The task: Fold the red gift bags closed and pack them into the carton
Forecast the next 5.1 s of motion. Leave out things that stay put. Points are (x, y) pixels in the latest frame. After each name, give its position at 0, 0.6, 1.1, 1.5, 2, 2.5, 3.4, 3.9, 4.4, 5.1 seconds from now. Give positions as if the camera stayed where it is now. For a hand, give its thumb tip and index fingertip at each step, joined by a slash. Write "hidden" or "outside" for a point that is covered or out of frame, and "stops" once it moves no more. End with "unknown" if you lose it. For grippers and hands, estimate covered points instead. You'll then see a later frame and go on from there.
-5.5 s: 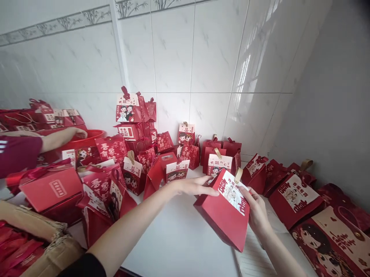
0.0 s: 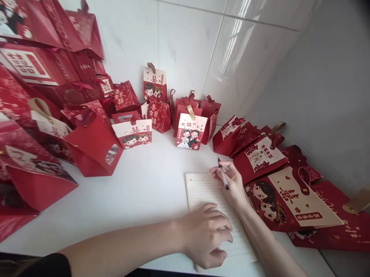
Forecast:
plain red gift bag with oval window: (94, 146) (94, 146) (94, 146) (94, 146) (94, 146) (94, 146) (94, 146) (94, 146) (115, 150) (165, 171)
black and clear pen: (223, 175) (234, 172) (230, 173) (230, 172) (236, 172) (213, 185) stops
left hand: (224, 253)/(230, 241) (222, 240)/(224, 225) (223, 240)/(225, 224) (223, 240)/(224, 224) (223, 239)/(224, 225) (222, 232)/(223, 226) unknown
right hand: (217, 168)/(219, 165) (210, 167)/(216, 177) (210, 172)/(216, 179) (211, 172)/(218, 179) (217, 166)/(224, 177) (224, 166)/(227, 163) (169, 167)/(185, 179) (86, 163)/(102, 170) (129, 140)/(129, 149) (179, 174)/(172, 178)

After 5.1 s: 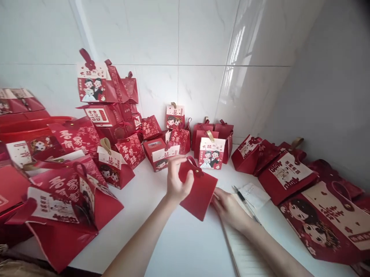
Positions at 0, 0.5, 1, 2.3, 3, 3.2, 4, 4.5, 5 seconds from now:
plain red gift bag with oval window: (198, 191) (201, 182) (211, 199) (203, 206) (206, 209) stops
left hand: (190, 170)/(188, 162) (198, 172)/(187, 167) (208, 180)/(209, 172) (203, 177)/(200, 169) (205, 183)/(218, 183) (206, 184)/(216, 185) (205, 183)/(219, 180) (206, 185)/(218, 180) (205, 186)/(219, 180)
right hand: (212, 193)/(206, 198) (225, 186)/(225, 173) (217, 193)/(215, 190) (215, 201)/(210, 197) (218, 200)/(213, 199) (218, 200)/(213, 200) stops

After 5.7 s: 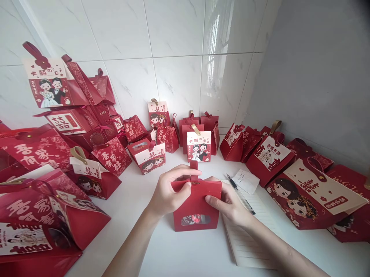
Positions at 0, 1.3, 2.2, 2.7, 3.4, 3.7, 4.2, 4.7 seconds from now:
plain red gift bag with oval window: (197, 206) (197, 207) (208, 210) (208, 210) (208, 212) (207, 212) (212, 202) (215, 174)
left hand: (189, 183)/(201, 175) (192, 182)/(201, 175) (204, 188)/(214, 181) (203, 189)/(215, 182) (202, 190)/(212, 180) (202, 188)/(201, 163) (204, 190)/(196, 162) (207, 193)/(195, 164)
right hand: (205, 195)/(203, 196) (206, 194)/(203, 195) (211, 187)/(223, 198) (209, 183)/(226, 196) (212, 186)/(212, 186) (212, 187)/(213, 181) (223, 173)/(229, 177) (250, 161)/(242, 158)

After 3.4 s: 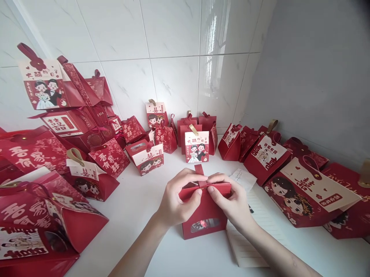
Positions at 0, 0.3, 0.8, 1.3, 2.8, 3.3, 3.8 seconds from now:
plain red gift bag with oval window: (205, 212) (204, 212) (209, 202) (213, 174) (224, 179) (215, 177) (217, 179)
left hand: (199, 190)/(208, 180) (199, 188)/(199, 163) (201, 190)/(193, 162) (204, 193)/(192, 164) (198, 179)/(210, 179) (207, 182)/(202, 177) (184, 168)/(196, 172)
right hand: (209, 186)/(209, 186) (209, 187)/(210, 181) (220, 172)/(226, 176) (247, 161)/(239, 158) (255, 162)/(236, 165) (245, 154)/(224, 157) (231, 160)/(222, 165)

